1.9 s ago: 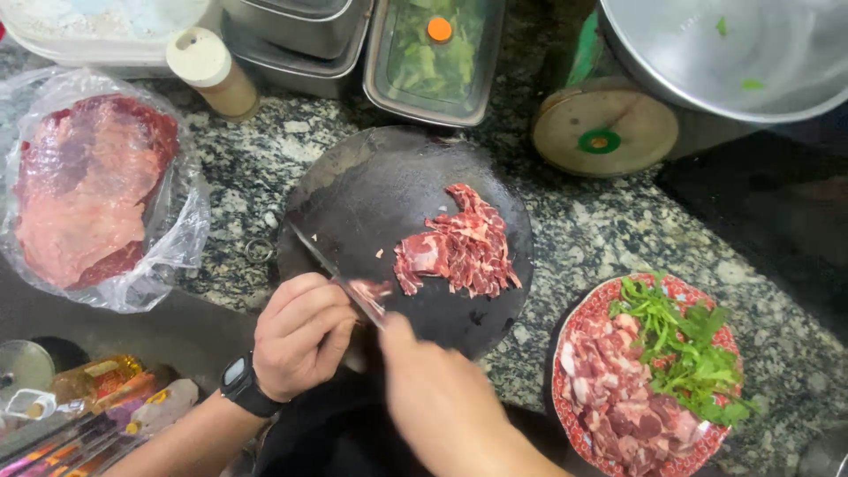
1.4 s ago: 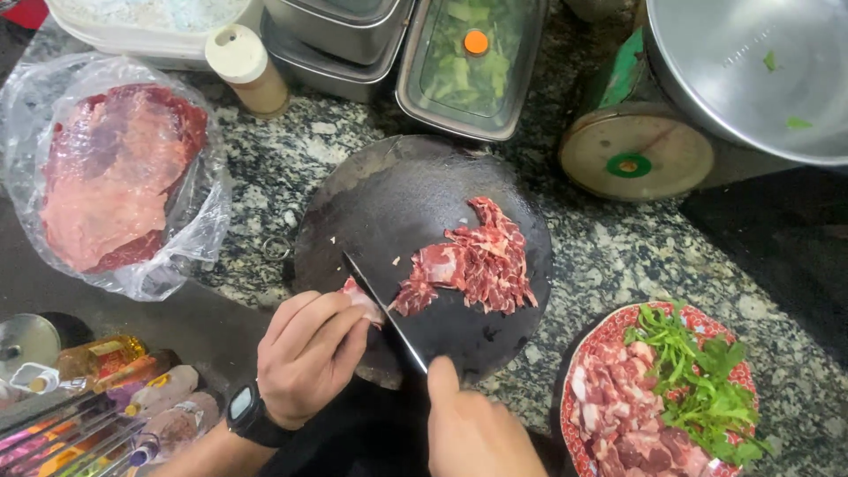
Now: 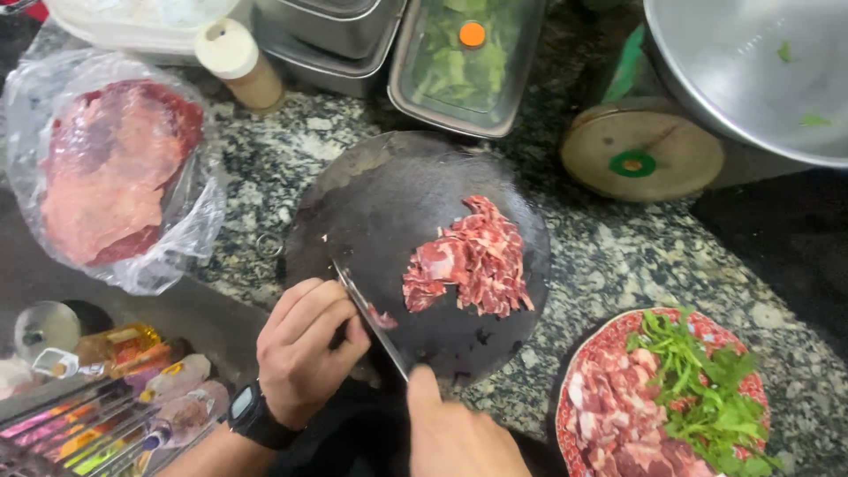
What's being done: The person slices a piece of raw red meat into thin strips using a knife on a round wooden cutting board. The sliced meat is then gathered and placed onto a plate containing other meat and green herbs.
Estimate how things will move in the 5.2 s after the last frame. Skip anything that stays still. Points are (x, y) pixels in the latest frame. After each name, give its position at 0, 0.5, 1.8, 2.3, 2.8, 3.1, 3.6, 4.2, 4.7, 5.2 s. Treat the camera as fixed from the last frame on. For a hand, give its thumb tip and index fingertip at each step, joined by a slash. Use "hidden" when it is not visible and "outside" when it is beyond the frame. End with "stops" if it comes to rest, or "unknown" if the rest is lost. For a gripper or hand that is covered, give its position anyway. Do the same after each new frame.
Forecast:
steel kitchen knife: (379, 334) (431, 302) (401, 299) (374, 349) (341, 299) (419, 310) (353, 324) (381, 359) (431, 295) (371, 311)
small piece of raw red meat: (372, 315) (355, 304) (349, 305) (355, 305) (349, 302) (350, 305) stops
left hand: (347, 306)/(354, 312) (337, 306)/(347, 323) (333, 307)/(344, 320) (340, 306)/(347, 315) (339, 308)/(348, 319) (340, 310)/(343, 324) (340, 308)/(344, 312) (337, 307)/(341, 322) (332, 306)/(338, 322) (332, 299)/(340, 312)
right hand: (426, 413)/(410, 385) (444, 372)/(460, 369) (446, 393)/(442, 380) (421, 437)/(412, 408) (411, 394)/(391, 381) (435, 378)/(453, 384) (417, 418)/(408, 389) (414, 399)/(396, 386) (443, 382)/(464, 383) (414, 379)/(405, 372)

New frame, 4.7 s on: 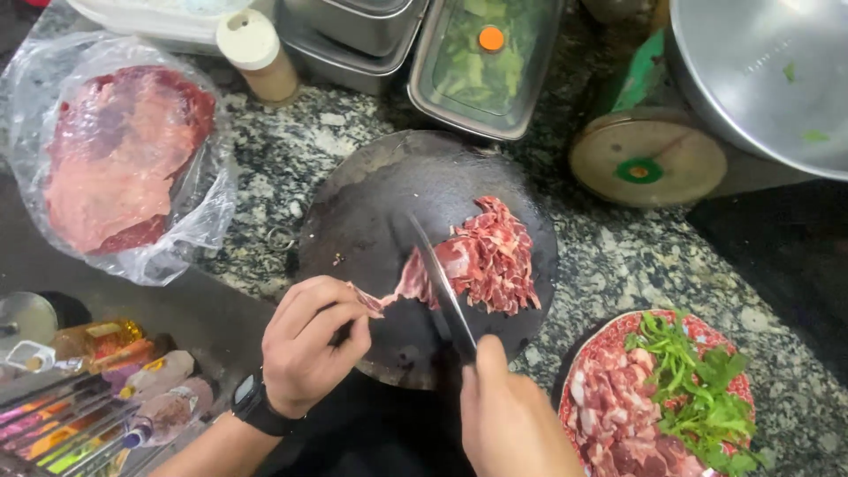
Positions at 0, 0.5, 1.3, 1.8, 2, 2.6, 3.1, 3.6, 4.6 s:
steel kitchen knife: (445, 294) (388, 309) (380, 311) (398, 328) (363, 302) (421, 313) (379, 306) (361, 295) (370, 283)
small piece of raw red meat: (367, 301) (369, 305) (371, 303) (368, 298) (368, 300) (356, 299) (362, 300) (358, 299) (392, 313)
left hand: (355, 301)/(361, 317) (354, 295)/(361, 308) (354, 294)/(353, 302) (345, 287)/(349, 304) (346, 292)/(351, 304) (343, 297)/(348, 305) (343, 300)/(345, 301) (339, 301)/(343, 300) (380, 349)/(386, 342)
right hand: (456, 380)/(476, 381) (429, 376)/(419, 369) (438, 393)/(441, 387) (484, 409)/(467, 393) (451, 375)/(437, 367) (447, 363)/(458, 354) (447, 377)/(454, 374) (440, 364)/(433, 358) (425, 359)/(426, 349)

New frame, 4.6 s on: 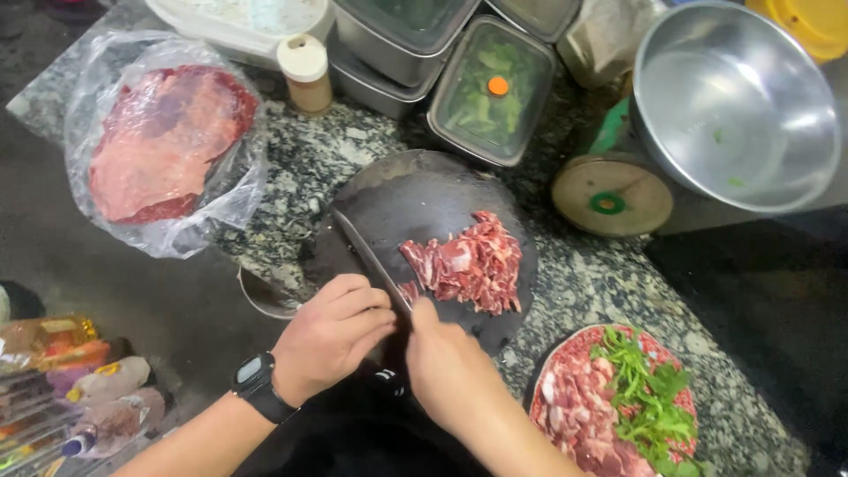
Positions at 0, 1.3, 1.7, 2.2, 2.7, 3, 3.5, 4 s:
steel kitchen knife: (382, 273) (398, 353) (387, 348) (380, 341) (377, 359) (386, 377) (479, 410) (414, 389)
small piece of raw red meat: (404, 294) (376, 326) (374, 317) (372, 317) (366, 319) (362, 320) (423, 335) (423, 335)
pile of thin meat slices: (470, 264) (470, 264) (470, 264) (470, 264) (470, 264) (470, 264) (470, 264) (490, 275)
left hand: (393, 322)/(396, 319) (353, 387)/(377, 324) (348, 389)/(374, 324) (343, 379)/(369, 325) (348, 342)/(364, 328) (343, 337)/(356, 332) (438, 310)/(455, 285) (456, 293)/(485, 259)
right hand: (424, 344)/(425, 337) (391, 402)/(384, 416) (371, 398)/(361, 409) (361, 391)/(353, 402) (361, 402)/(357, 422) (375, 426)/(373, 441) (457, 471)/(458, 441) (426, 461)/(430, 458)

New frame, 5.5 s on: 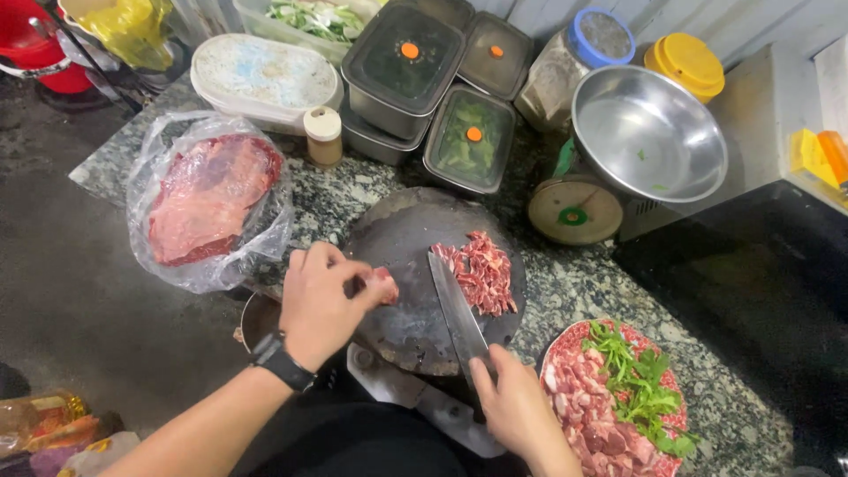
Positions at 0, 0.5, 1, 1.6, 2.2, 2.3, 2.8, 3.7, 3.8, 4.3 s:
steel kitchen knife: (460, 321) (461, 326) (443, 325) (437, 322) (416, 312) (410, 299) (421, 293) (425, 333) (435, 353) (432, 334)
small chunk of raw red meat: (382, 285) (383, 290) (405, 295) (421, 290) (422, 292) (422, 292) (421, 292) (423, 292) (425, 292) (416, 292)
left hand: (391, 284)/(368, 269) (376, 300)/(401, 277) (398, 317)/(409, 304) (421, 314)/(420, 308) (419, 307)/(421, 307) (418, 306)/(419, 308) (419, 303)/(422, 306) (418, 305)/(415, 308) stops
right hand: (473, 362)/(494, 383) (473, 371)/(498, 393) (454, 378)/(467, 390) (453, 389)/(460, 394) (452, 380)/(441, 375) (453, 378)/(440, 374) (442, 349)/(441, 345) (459, 391)/(445, 385) (452, 379)/(441, 375) (468, 390)/(467, 384)

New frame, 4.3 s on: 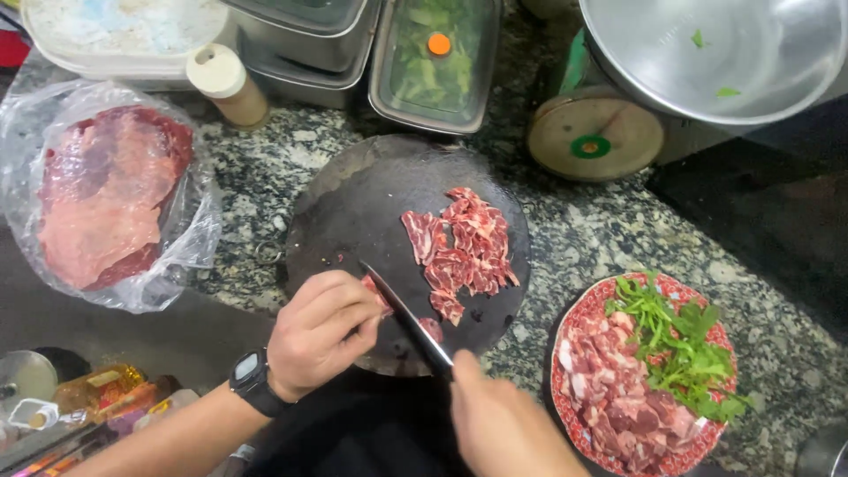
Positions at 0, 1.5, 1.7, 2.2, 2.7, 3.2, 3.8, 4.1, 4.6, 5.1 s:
steel kitchen knife: (413, 326) (378, 309) (409, 353) (433, 268) (403, 351) (400, 294) (401, 354) (348, 275) (370, 300) (344, 253)
small chunk of raw red meat: (375, 293) (377, 293) (382, 293) (370, 299) (374, 296) (371, 301) (372, 294) (371, 300) (359, 301) (362, 282)
left hand: (375, 311)/(376, 312) (372, 306)/(370, 314) (378, 306)/(374, 315) (371, 311)/(372, 313) (367, 299)/(369, 311) (366, 306)/(366, 314) (363, 299)/(363, 311) (356, 303)/(358, 312) stops
right hand: (461, 391)/(461, 380) (443, 397)/(428, 386) (411, 364)/(407, 358) (453, 346)/(459, 335) (444, 416)/(424, 386) (418, 352)/(431, 352) (408, 373)/(394, 333) (408, 357)/(384, 311) (417, 380)/(417, 379) (391, 332)/(383, 312)

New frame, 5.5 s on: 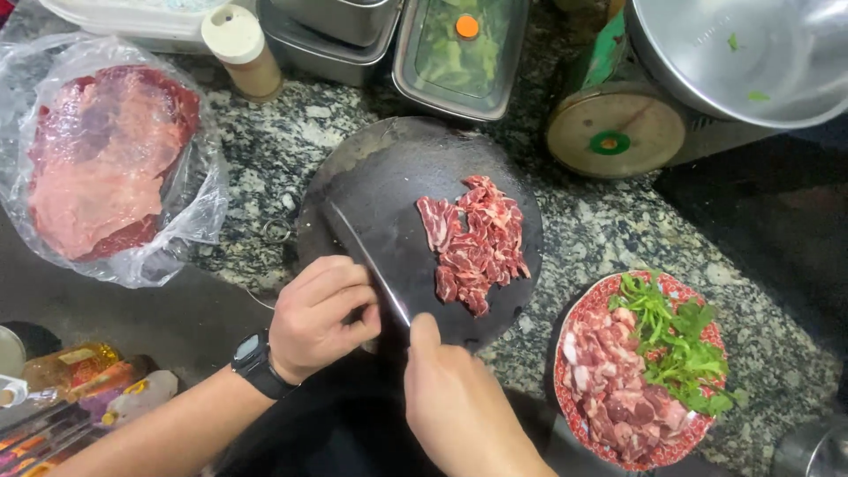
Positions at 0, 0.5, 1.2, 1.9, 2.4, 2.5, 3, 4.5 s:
steel kitchen knife: (380, 278) (376, 257) (391, 299) (410, 258) (390, 297) (400, 311) (410, 258) (380, 281)
small chunk of raw red meat: (381, 282) (381, 302) (378, 275) (364, 289) (370, 286) (371, 286) (378, 283) hidden
right hand: (421, 359)/(425, 360) (410, 327)/(411, 324) (434, 381)/(433, 377) (438, 325)/(451, 327) (442, 377)/(440, 373) (438, 368)/(427, 348) (433, 323)/(448, 322) (419, 358)/(429, 354)

